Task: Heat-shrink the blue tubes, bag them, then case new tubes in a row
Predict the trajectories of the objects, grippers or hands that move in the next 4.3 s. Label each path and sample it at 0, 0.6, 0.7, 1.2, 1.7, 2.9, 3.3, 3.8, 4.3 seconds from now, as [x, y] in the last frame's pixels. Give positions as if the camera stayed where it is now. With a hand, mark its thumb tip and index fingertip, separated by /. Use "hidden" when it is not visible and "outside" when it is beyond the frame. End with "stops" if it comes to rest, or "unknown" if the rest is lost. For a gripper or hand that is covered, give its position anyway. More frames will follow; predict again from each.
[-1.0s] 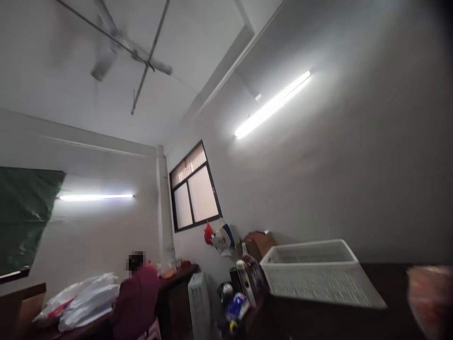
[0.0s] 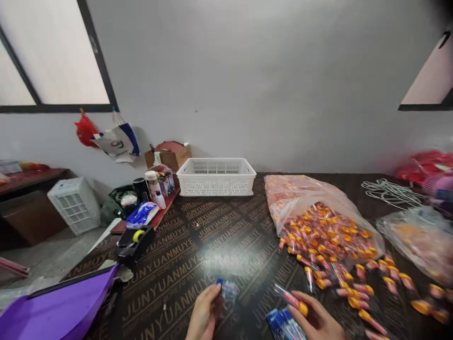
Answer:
pink tube with yellow cap: hidden [270, 289] [265, 293] [260, 306] [268, 322] [269, 320] [268, 318] [256, 306] [219, 263]
blue and clear shrink sleeve: [228, 291] [239, 283] [240, 285] [249, 285] [262, 307] [264, 308] [262, 304] [253, 297] [218, 259]
left hand: [223, 283]/[220, 286] [232, 276]/[231, 284] [234, 276]/[232, 284] [253, 289]/[248, 285] [265, 307]/[265, 309] [269, 312]/[269, 317] [267, 308]/[267, 314] [252, 290]/[249, 296] [245, 273]/[236, 269]

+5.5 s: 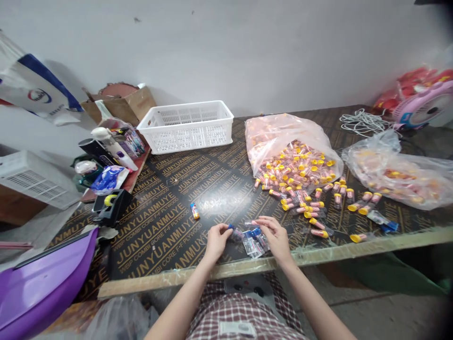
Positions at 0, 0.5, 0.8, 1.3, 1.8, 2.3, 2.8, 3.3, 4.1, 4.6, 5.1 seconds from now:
pink tube with yellow cap: [252, 223] [258, 226] [247, 225] [240, 228] [231, 235] [239, 247] [239, 248] [238, 246] [186, 213] [195, 208] [192, 210]
blue and clear shrink sleeve: [235, 231] [229, 235] [225, 228] [218, 225] [221, 226] [236, 238] [236, 239] [234, 238] [184, 208] [194, 205] [191, 207]
left hand: [234, 230]/[233, 231] [228, 234]/[228, 234] [222, 225]/[220, 225] [213, 221]/[213, 226] [222, 223]/[221, 223] [238, 237]/[241, 236] [239, 240]/[241, 238] [237, 238]/[241, 237] [195, 205]/[188, 203] [202, 206]/[193, 200] [223, 236]/[218, 235]
right hand: [262, 224]/[256, 224] [260, 227]/[259, 223] [255, 232]/[253, 227] [250, 239]/[246, 230] [243, 245]/[233, 237] [246, 257]/[237, 224] [245, 259]/[239, 223] [244, 258]/[239, 221] [232, 249]/[230, 217] [252, 217]/[247, 205] [274, 194]/[269, 188]

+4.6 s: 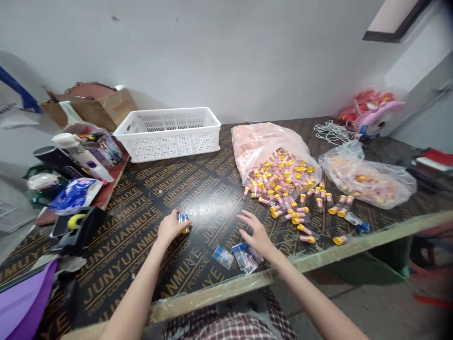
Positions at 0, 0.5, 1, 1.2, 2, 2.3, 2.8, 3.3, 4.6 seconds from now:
pink tube with yellow cap: hidden [262, 198] [253, 231] [246, 238] [234, 238] [243, 226] [251, 220] [251, 222] [256, 219]
blue and clear shrink sleeve: [223, 256] [219, 250] [218, 252] [219, 248] [207, 246] [205, 249] [197, 249] [208, 242] [212, 248]
left hand: [190, 220]/[179, 214] [214, 252]/[209, 251] [218, 250]/[210, 243] [218, 248]/[212, 246] [209, 248]/[203, 243] [204, 249]/[201, 245] [197, 247]/[195, 246] [205, 241]/[204, 241] [208, 244]/[206, 244]
right hand: [244, 229]/[238, 216] [263, 202]/[258, 196] [250, 233]/[250, 229] [248, 243]/[247, 236] [242, 244]/[238, 235] [250, 228]/[245, 223] [252, 216]/[246, 205] [252, 221]/[248, 220] [256, 221]/[255, 221]

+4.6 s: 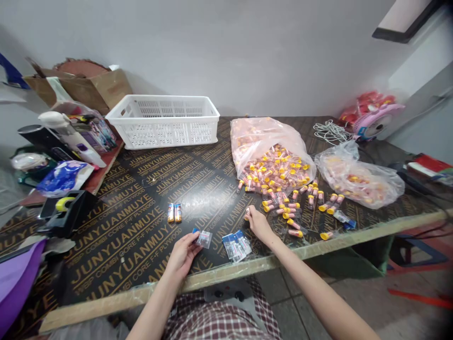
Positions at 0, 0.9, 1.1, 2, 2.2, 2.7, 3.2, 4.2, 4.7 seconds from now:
pink tube with yellow cap: [248, 212] [217, 252] [208, 246] [215, 255] [215, 255] [212, 252] [191, 237] [164, 218] [164, 218]
blue and clear shrink sleeve: [202, 237] [199, 238] [195, 233] [211, 244] [211, 245] [207, 242] [189, 230] [164, 214] [164, 214]
pink tube with yellow cap: hidden hidden hidden hidden hidden hidden hidden [242, 221] [233, 227]
blue and clear shrink sleeve: hidden hidden hidden hidden hidden hidden hidden [232, 241] [210, 226]
left hand: [199, 234]/[197, 234] [207, 234]/[207, 236] [203, 230]/[202, 227] [217, 245]/[221, 246] [217, 245]/[221, 247] [214, 240]/[217, 243] unknown
right hand: [248, 215]/[247, 214] [211, 255]/[211, 224] [216, 253]/[215, 229] [223, 261]/[213, 229] [223, 262]/[214, 229] [220, 260]/[214, 224] [254, 219]/[250, 209] [244, 224]/[242, 219] [239, 235]/[238, 226]

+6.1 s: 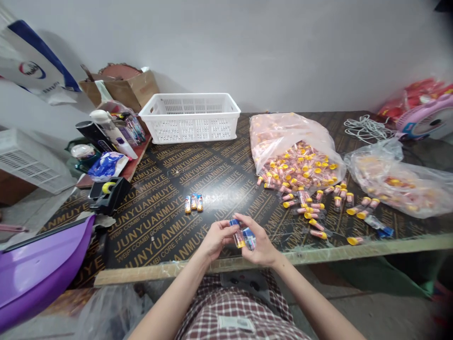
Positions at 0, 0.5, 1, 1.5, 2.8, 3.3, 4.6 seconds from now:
pink tube with yellow cap: [239, 237] [240, 240] [242, 240] [243, 239] hidden [188, 205] [188, 205]
blue and clear shrink sleeve: [236, 228] [237, 229] [238, 229] [239, 229] hidden [188, 202] [188, 202]
pink tube with yellow cap: hidden hidden hidden hidden [257, 180] [263, 193] [260, 223]
blue and clear shrink sleeve: hidden hidden hidden hidden hidden [247, 235] [241, 228]
left hand: [239, 227]/[241, 225] [241, 231]/[244, 225] [243, 232]/[245, 226] [243, 231]/[246, 226] [203, 197]/[203, 193] [246, 236]/[244, 235] [239, 224]/[237, 225]
right hand: [246, 245]/[237, 216] [247, 251]/[238, 217] [248, 252]/[241, 217] [248, 251]/[244, 214] [256, 180]/[258, 176] [259, 199]/[260, 185] [263, 228]/[263, 221]

